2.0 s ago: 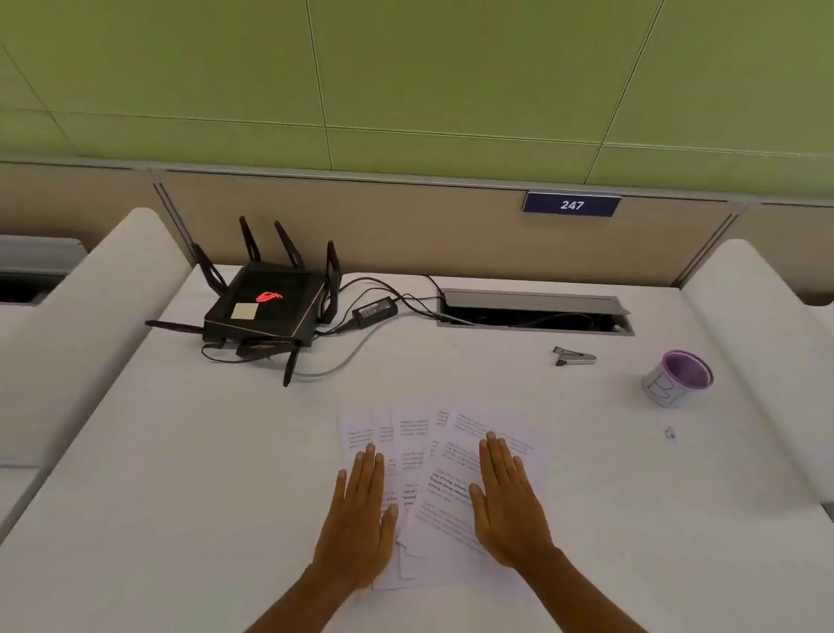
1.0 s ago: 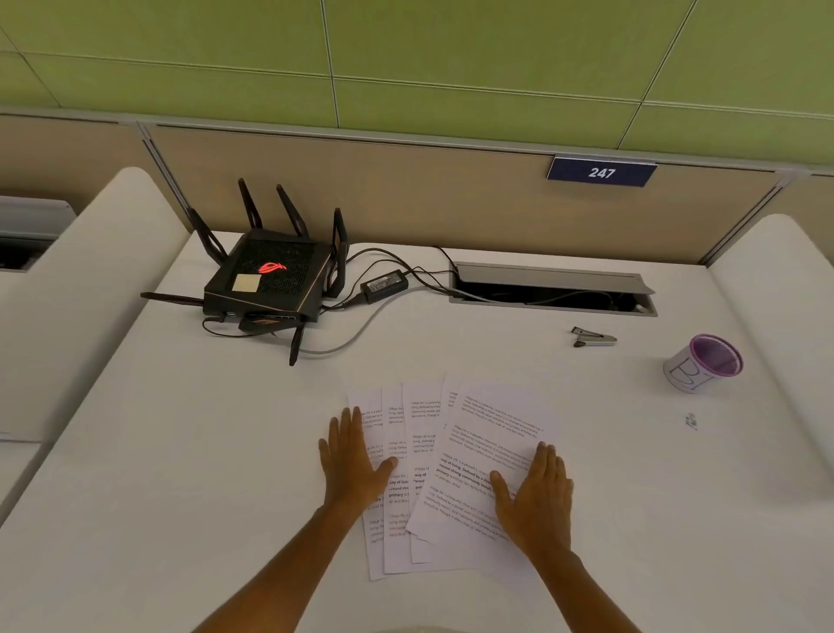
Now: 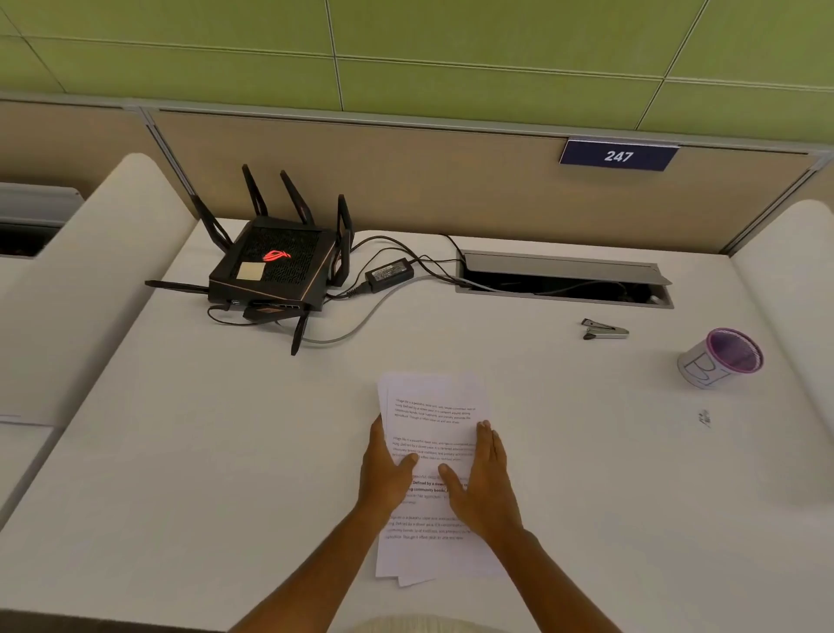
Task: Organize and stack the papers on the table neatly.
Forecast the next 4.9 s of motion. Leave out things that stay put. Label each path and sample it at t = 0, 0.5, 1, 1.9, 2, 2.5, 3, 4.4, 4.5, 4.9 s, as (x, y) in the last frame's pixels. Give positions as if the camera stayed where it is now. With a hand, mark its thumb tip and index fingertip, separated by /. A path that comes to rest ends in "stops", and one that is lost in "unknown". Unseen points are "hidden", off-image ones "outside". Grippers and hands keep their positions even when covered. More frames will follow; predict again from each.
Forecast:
stack of printed white papers: (437, 474) (440, 449) (440, 438) (461, 408) (459, 411) (405, 392) (420, 405) (443, 424) (429, 410) (434, 408)
left hand: (415, 452)/(388, 412) (412, 434)/(384, 397) (405, 420)/(380, 389) (424, 410)/(394, 379) (425, 413)/(399, 386) (388, 403)/(382, 390) (389, 421)/(372, 393) (375, 416)/(373, 416) (362, 410)/(356, 408) (380, 437)/(366, 423)
right hand: (443, 465)/(486, 423) (481, 444)/(486, 434) (481, 442)/(487, 429) (488, 424)/(505, 404) (485, 429)/(500, 405) (493, 442)/(494, 424) (493, 434)/(495, 420) (510, 440)/(512, 423) (508, 438)/(508, 420) (476, 428)/(476, 407)

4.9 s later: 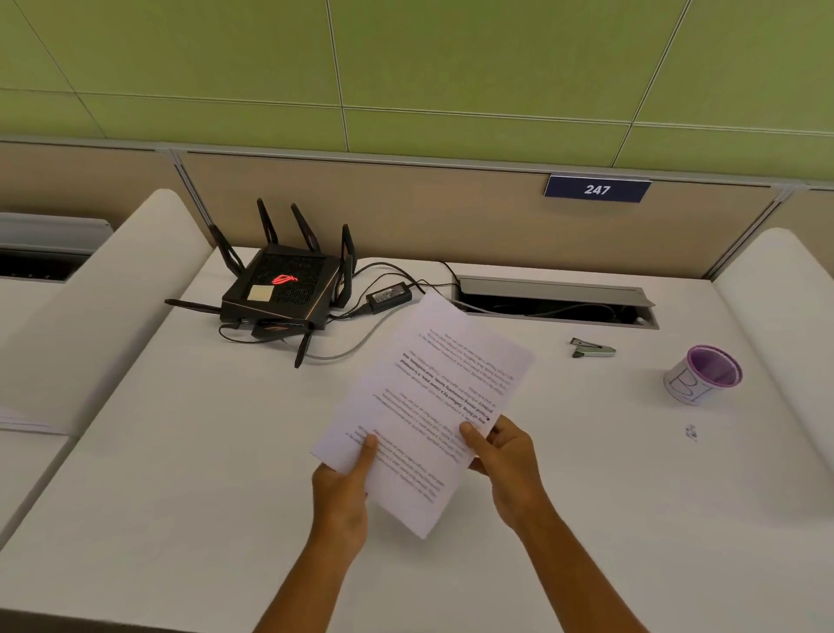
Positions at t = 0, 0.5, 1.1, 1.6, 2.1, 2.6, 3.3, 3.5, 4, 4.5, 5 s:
stack of printed white papers: (425, 412) (427, 418) (438, 418) (408, 395) (417, 422) (437, 411) (442, 441) (441, 443) (456, 471) (467, 489) (464, 482)
left hand: (374, 438)/(361, 427) (392, 419)/(385, 402) (409, 410)/(398, 398) (378, 401)/(369, 391) (347, 424)/(335, 410) (374, 416)/(366, 407) (384, 447)/(376, 438) (380, 453)/(371, 440) (411, 430)/(402, 398) (427, 416)/(435, 423) (430, 411)/(438, 417)
right hand: (463, 430)/(464, 411) (475, 413)/(468, 404) (481, 423)/(474, 409) (482, 448)/(481, 434) (490, 429)/(491, 418) (511, 415)/(508, 407) (507, 438)/(503, 428) (510, 417)/(508, 411) (480, 400)/(475, 402) (475, 413)/(472, 411) (497, 406)/(496, 393)

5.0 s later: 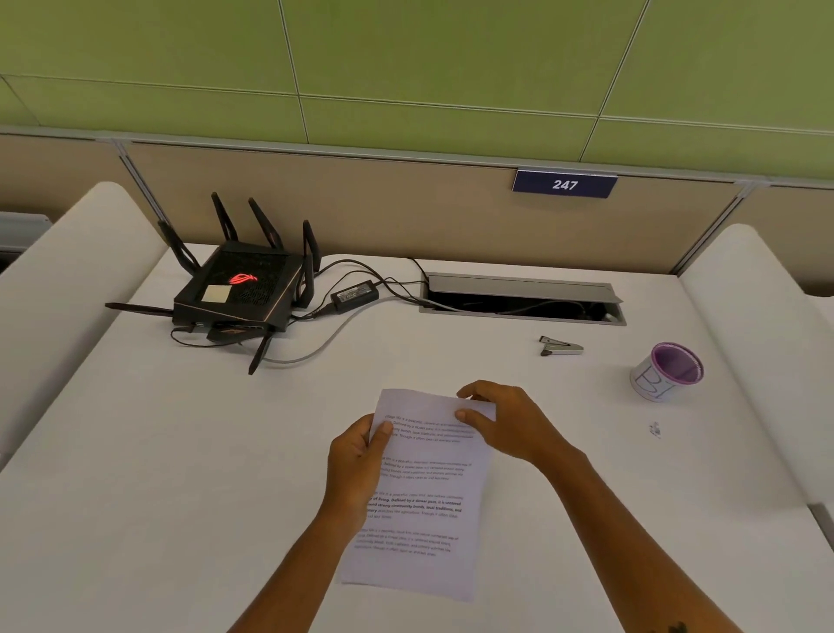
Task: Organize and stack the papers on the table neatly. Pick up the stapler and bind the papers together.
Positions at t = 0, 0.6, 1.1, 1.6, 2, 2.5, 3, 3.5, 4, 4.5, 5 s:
stack of printed white papers: (422, 493) (417, 473) (422, 467) (415, 478) (401, 501) (388, 526) (383, 532) (380, 530) (378, 530) (386, 532) (391, 522)
small metal stapler: (560, 347) (560, 347) (554, 345) (514, 362) (446, 382) (422, 419) (416, 425) (414, 424) (411, 429) (413, 430) (428, 390)
left hand: (387, 420)/(396, 426) (387, 414)/(397, 418) (392, 408)/(400, 409) (389, 410)/(399, 411) (395, 420)/(403, 422) (394, 439)/(398, 446) (393, 444)/(398, 450) (393, 443)/(396, 444) (427, 447)/(413, 423) (426, 440)/(419, 431) (400, 430)/(393, 402)
right hand: (458, 412)/(458, 397) (544, 366)/(554, 334) (544, 355)/(548, 339) (500, 370)/(498, 358) (433, 399)/(425, 376) (411, 438)/(400, 411) (407, 444)/(400, 421) (406, 440)/(402, 421) (408, 439)/(397, 426) (413, 431)/(406, 426) (419, 410)/(406, 374)

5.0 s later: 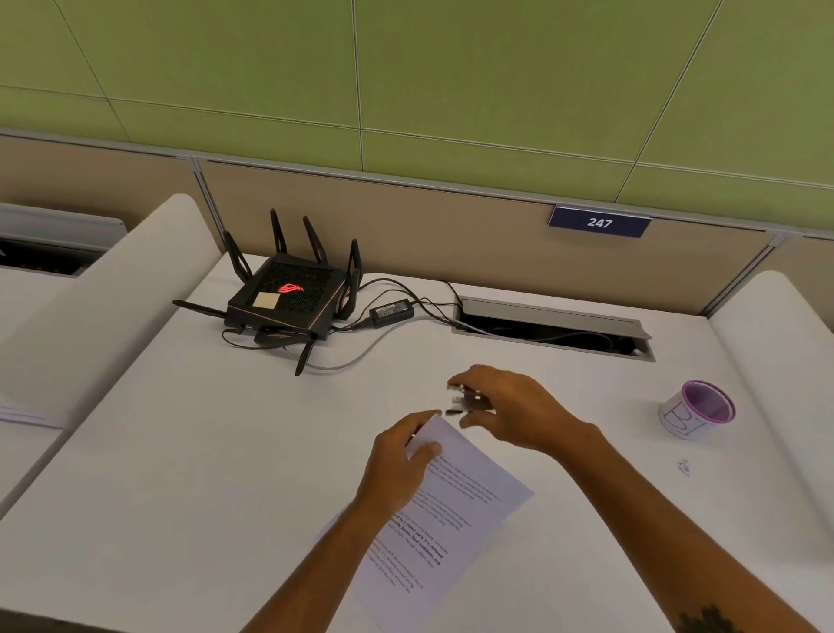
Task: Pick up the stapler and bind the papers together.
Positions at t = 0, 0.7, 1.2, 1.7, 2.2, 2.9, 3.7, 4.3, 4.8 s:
stack of printed white papers: (427, 525) (443, 491) (450, 491) (448, 480) (445, 479) (459, 481) (437, 460) (441, 431) (433, 396)
small metal stapler: (470, 401) (469, 431) (490, 422) (511, 417) (508, 417) (492, 418) (524, 461) (517, 443) (494, 400)
left hand: (440, 437)/(434, 410) (431, 403)/(434, 386) (447, 398)/(446, 372) (459, 377)/(445, 330) (460, 378)/(442, 331) (489, 489)/(446, 405) (407, 442)/(410, 404) (404, 433)/(392, 397) (401, 394)/(393, 368)
right hand: (460, 419)/(449, 384) (444, 430)/(455, 410) (468, 412)/(465, 417) (476, 407)/(469, 405) (474, 406)/(466, 404) (461, 398)/(455, 392) (494, 448)/(492, 447) (488, 434)/(491, 433) (471, 403)/(476, 401)

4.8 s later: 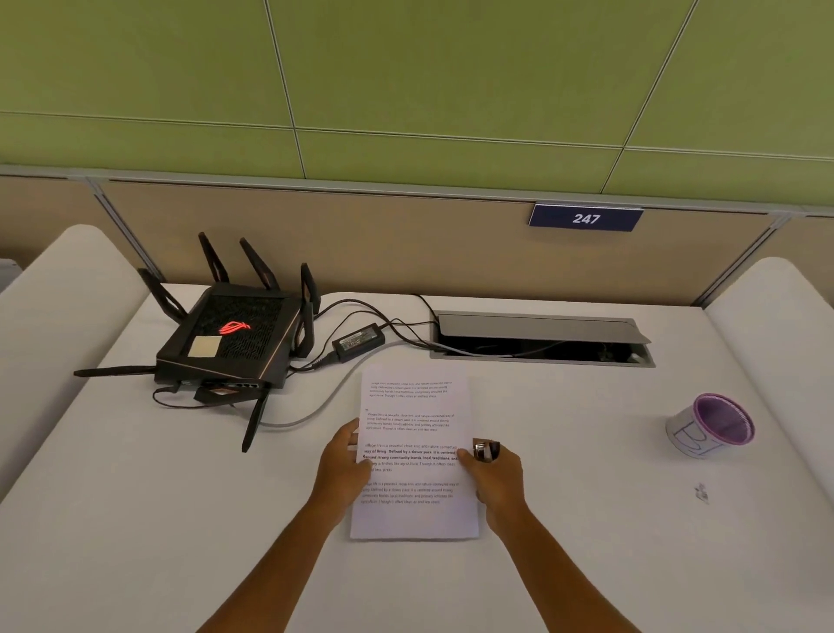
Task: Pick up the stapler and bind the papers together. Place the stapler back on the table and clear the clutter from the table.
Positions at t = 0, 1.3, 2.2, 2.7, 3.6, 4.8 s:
stack of printed white papers: (414, 452) (402, 436) stops
small metal stapler: (486, 450) (467, 435) (546, 407) (567, 390) stops
left hand: (377, 454)/(364, 420) (365, 446)/(356, 407) (405, 493)/(376, 455) (405, 505)/(379, 472) (436, 491)/(402, 451) (598, 556)/(567, 499)
right hand: (460, 455)/(465, 451) (439, 441)/(459, 429) (538, 416)/(544, 393) (568, 408)/(561, 384) (568, 414)/(588, 379) (715, 519)/(738, 486)

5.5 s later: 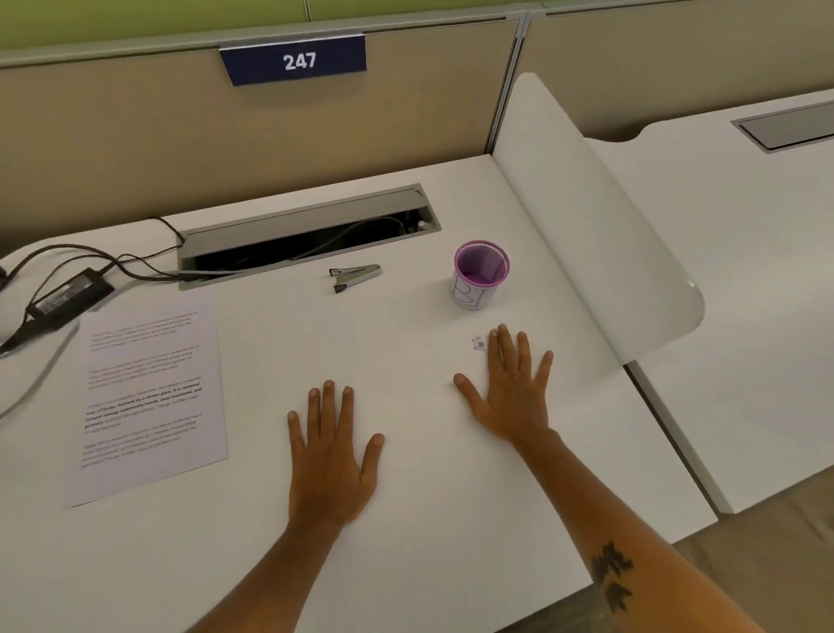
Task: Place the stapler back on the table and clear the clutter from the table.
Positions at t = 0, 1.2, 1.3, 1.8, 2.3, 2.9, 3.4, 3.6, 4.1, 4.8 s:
small clump of loose staples: (478, 343) (464, 343) (463, 343) (481, 340) (511, 286) (487, 260) hidden hidden hidden hidden
right hand: (462, 377)/(498, 337) (488, 357)/(475, 355) (489, 360)/(474, 356) (494, 357)/(480, 342) (512, 288)/(514, 276) (501, 263)/(490, 260) (500, 262)/(489, 258) (504, 264)/(490, 258) (504, 320)/(500, 313) (474, 375)/(503, 337)

